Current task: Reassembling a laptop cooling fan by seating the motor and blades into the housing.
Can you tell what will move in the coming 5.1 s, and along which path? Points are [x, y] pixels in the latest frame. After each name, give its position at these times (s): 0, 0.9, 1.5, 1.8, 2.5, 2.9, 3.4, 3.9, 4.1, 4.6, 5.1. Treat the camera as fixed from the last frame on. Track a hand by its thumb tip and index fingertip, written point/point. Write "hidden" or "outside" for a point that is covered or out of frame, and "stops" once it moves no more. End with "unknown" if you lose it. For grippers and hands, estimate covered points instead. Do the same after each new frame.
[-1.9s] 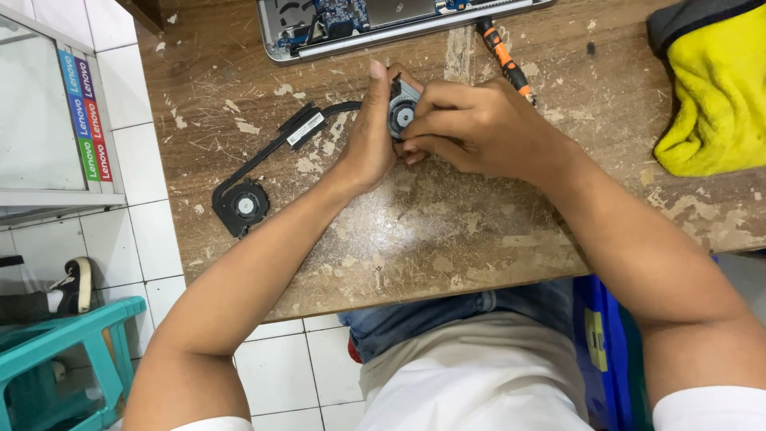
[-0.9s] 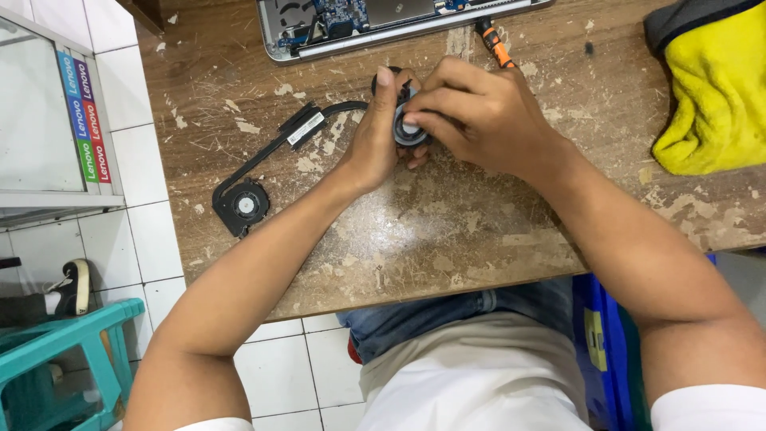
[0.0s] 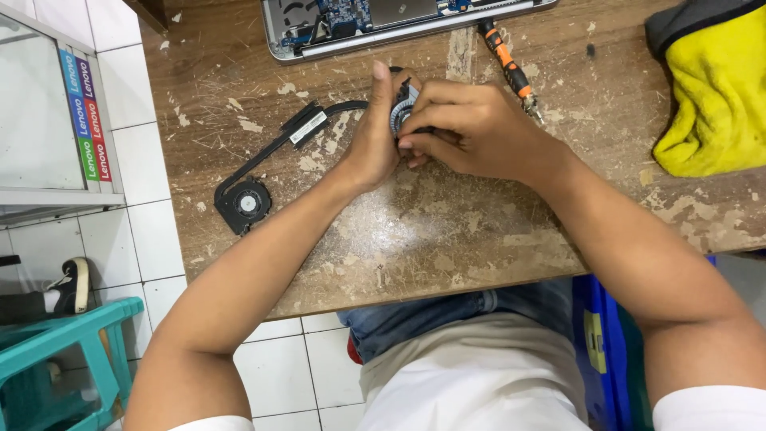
small laptop cooling fan: [403, 115] [413, 122] stops
small black brush: [436, 131] [454, 76] [458, 86] [453, 92] [455, 77] [453, 76] [454, 82] [449, 88] stops
left hand: [378, 69]/[432, 113] [383, 69]/[441, 106] [384, 66]/[438, 110] [384, 65]/[437, 110] [388, 71]/[442, 107] [393, 76]/[445, 110] [397, 82]/[443, 105] [393, 78]/[433, 112] [401, 81]/[446, 119] [397, 81]/[444, 122] [392, 79]/[438, 113]
right hand: [403, 146]/[404, 136] [426, 77]/[434, 72] [425, 90]/[437, 84] [421, 97]/[428, 87] [429, 86]/[428, 81] [424, 87]/[424, 82] [424, 92]/[426, 87] [423, 106]/[425, 95] [422, 97]/[424, 90] [421, 96]/[426, 94] [424, 107]/[428, 100]

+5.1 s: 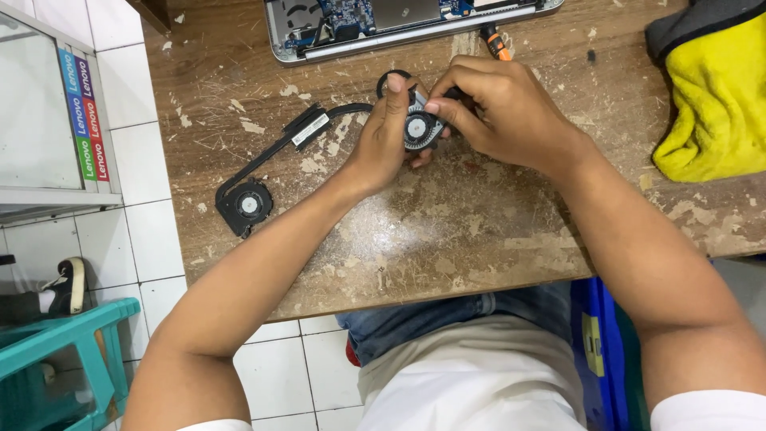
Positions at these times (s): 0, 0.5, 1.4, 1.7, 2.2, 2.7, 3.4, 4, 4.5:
small laptop cooling fan: [418, 127] [415, 122] [422, 121] [421, 121] [426, 105] [428, 98] [434, 107] [439, 120] [438, 117]
small black brush: [454, 95] [456, 94] [464, 86] [462, 84] [463, 71] [473, 62] [469, 71] [467, 88] [464, 85]
left hand: [396, 82]/[441, 117] [395, 80]/[429, 110] [413, 82]/[445, 104] [425, 92]/[449, 99] [444, 111]/[431, 86] [451, 113]/[435, 80] [461, 126]/[452, 84] [462, 143]/[459, 101] [464, 135]/[459, 98]
right hand: [427, 111]/[431, 104] [428, 113]/[430, 106] [430, 91]/[435, 88] [427, 95]/[429, 87] [442, 86]/[439, 75] [453, 75]/[453, 74] [448, 85]/[446, 74] [444, 105]/[438, 94] [441, 100]/[437, 88]

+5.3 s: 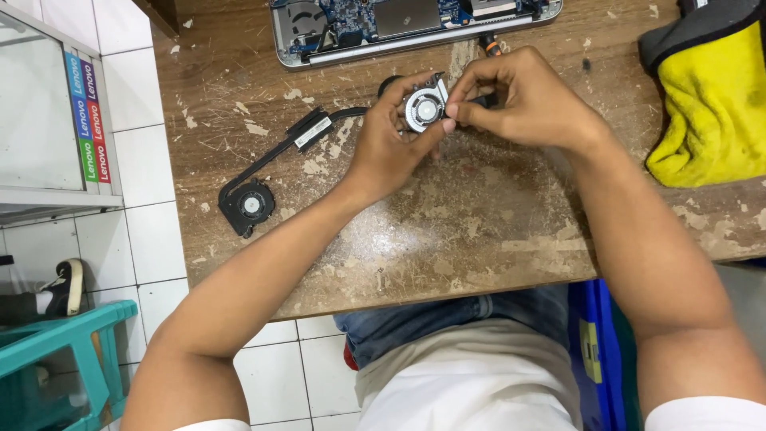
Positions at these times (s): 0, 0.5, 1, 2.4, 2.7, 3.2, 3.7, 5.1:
small laptop cooling fan: [426, 108] [430, 108] [431, 111] [431, 106] [435, 112] [433, 112] [436, 113] [443, 127]
small black brush: [483, 102] [490, 88] [480, 88] [476, 86] [477, 80] [479, 94] [493, 78] [478, 89]
left hand: [451, 129]/[433, 77] [450, 130]/[437, 79] [454, 130]/[439, 83] [454, 131]/[436, 80] [454, 139]/[442, 88] [453, 134]/[443, 85] [452, 137]/[447, 85] [446, 151]/[453, 120]
right hand: [455, 116]/[449, 111] [463, 99]/[463, 95] [454, 97]/[452, 91] [455, 105]/[450, 97] [451, 97]/[452, 87] [461, 112]/[455, 105] [465, 80]/[470, 73] [452, 99]/[446, 100]

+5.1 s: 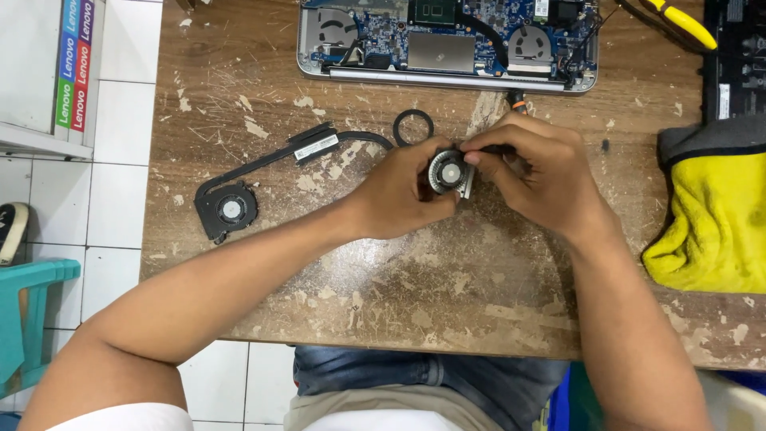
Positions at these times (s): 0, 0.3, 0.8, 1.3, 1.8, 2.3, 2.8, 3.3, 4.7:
small laptop cooling fan: [451, 174] [452, 183] [454, 185] [469, 152] [455, 150] [452, 149] [445, 146] [441, 130] [450, 144]
small black brush: [498, 150] [492, 150] [487, 155] [517, 130] [509, 129] [506, 130] [505, 133] [519, 125] [514, 126]
left hand: [450, 200]/[463, 169] [449, 213]/[464, 184] [446, 217]/[462, 191] [449, 156]/[466, 139] [433, 135]/[468, 115] [428, 125]/[474, 117] [416, 119]/[465, 111] [415, 116]/[454, 100] [428, 127]/[470, 115]
right hand: [469, 152]/[463, 152] [459, 156]/[459, 153] [454, 162]/[453, 161] [484, 132]/[486, 130] [484, 136]/[481, 130] [473, 127]/[476, 125] [478, 133]/[478, 137] [493, 118]/[492, 126] [483, 121]/[489, 117]

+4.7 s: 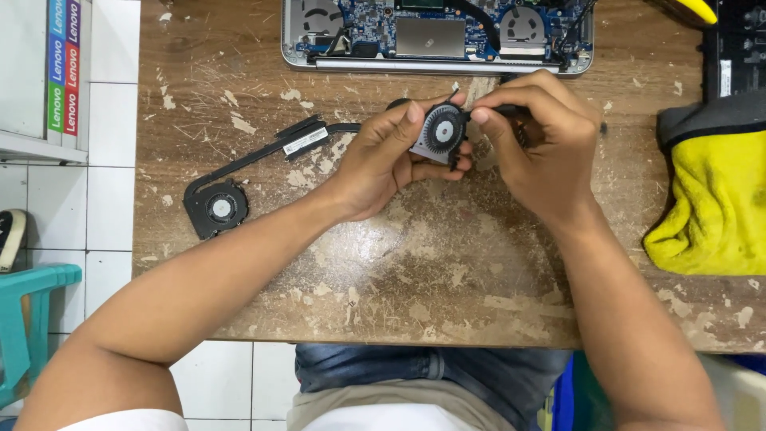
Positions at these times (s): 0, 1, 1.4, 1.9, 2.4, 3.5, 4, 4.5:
small laptop cooling fan: [442, 133] [449, 147] [449, 142] [450, 151] [446, 137] stops
small black brush: [507, 111] [499, 123] [504, 119] [501, 121] [503, 119] [499, 125] [489, 142] [498, 136]
left hand: [418, 116]/[462, 102] [433, 122]/[463, 149] [432, 128]/[469, 114] [432, 125]/[474, 136] [427, 120]/[468, 107] [427, 121]/[467, 117] [434, 140]/[455, 113] [432, 129]/[465, 114]
right hand: [475, 108]/[482, 103] [470, 122]/[474, 117] [470, 120]/[479, 116] [465, 124]/[471, 118] [467, 123]/[477, 115] [463, 131]/[477, 116] [449, 150]/[460, 142] [455, 142]/[466, 133]

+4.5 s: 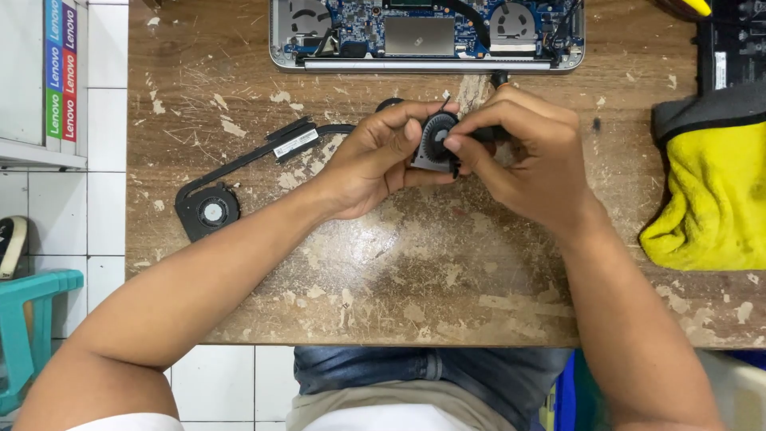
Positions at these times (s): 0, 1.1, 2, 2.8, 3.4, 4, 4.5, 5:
small laptop cooling fan: [437, 141] [445, 148] [442, 137] [447, 157] [443, 131] [446, 158] [446, 144] [449, 154]
small black brush: [487, 134] [496, 121] [497, 133] [499, 132] [507, 122] [486, 140] [509, 140] [505, 126]
left hand: [421, 128]/[454, 113] [439, 179]/[455, 123] [437, 166]/[448, 104] [441, 194]/[455, 136] [433, 159]/[447, 99] [438, 173]/[461, 125] [434, 160]/[455, 110] [436, 171]/[463, 126]
right hand: [445, 141]/[455, 132] [458, 123]/[465, 117] [461, 141]/[465, 132] [452, 130]/[460, 122] [467, 124]/[476, 118] [442, 151]/[447, 136] [468, 157]/[471, 150] [464, 136]/[469, 127]

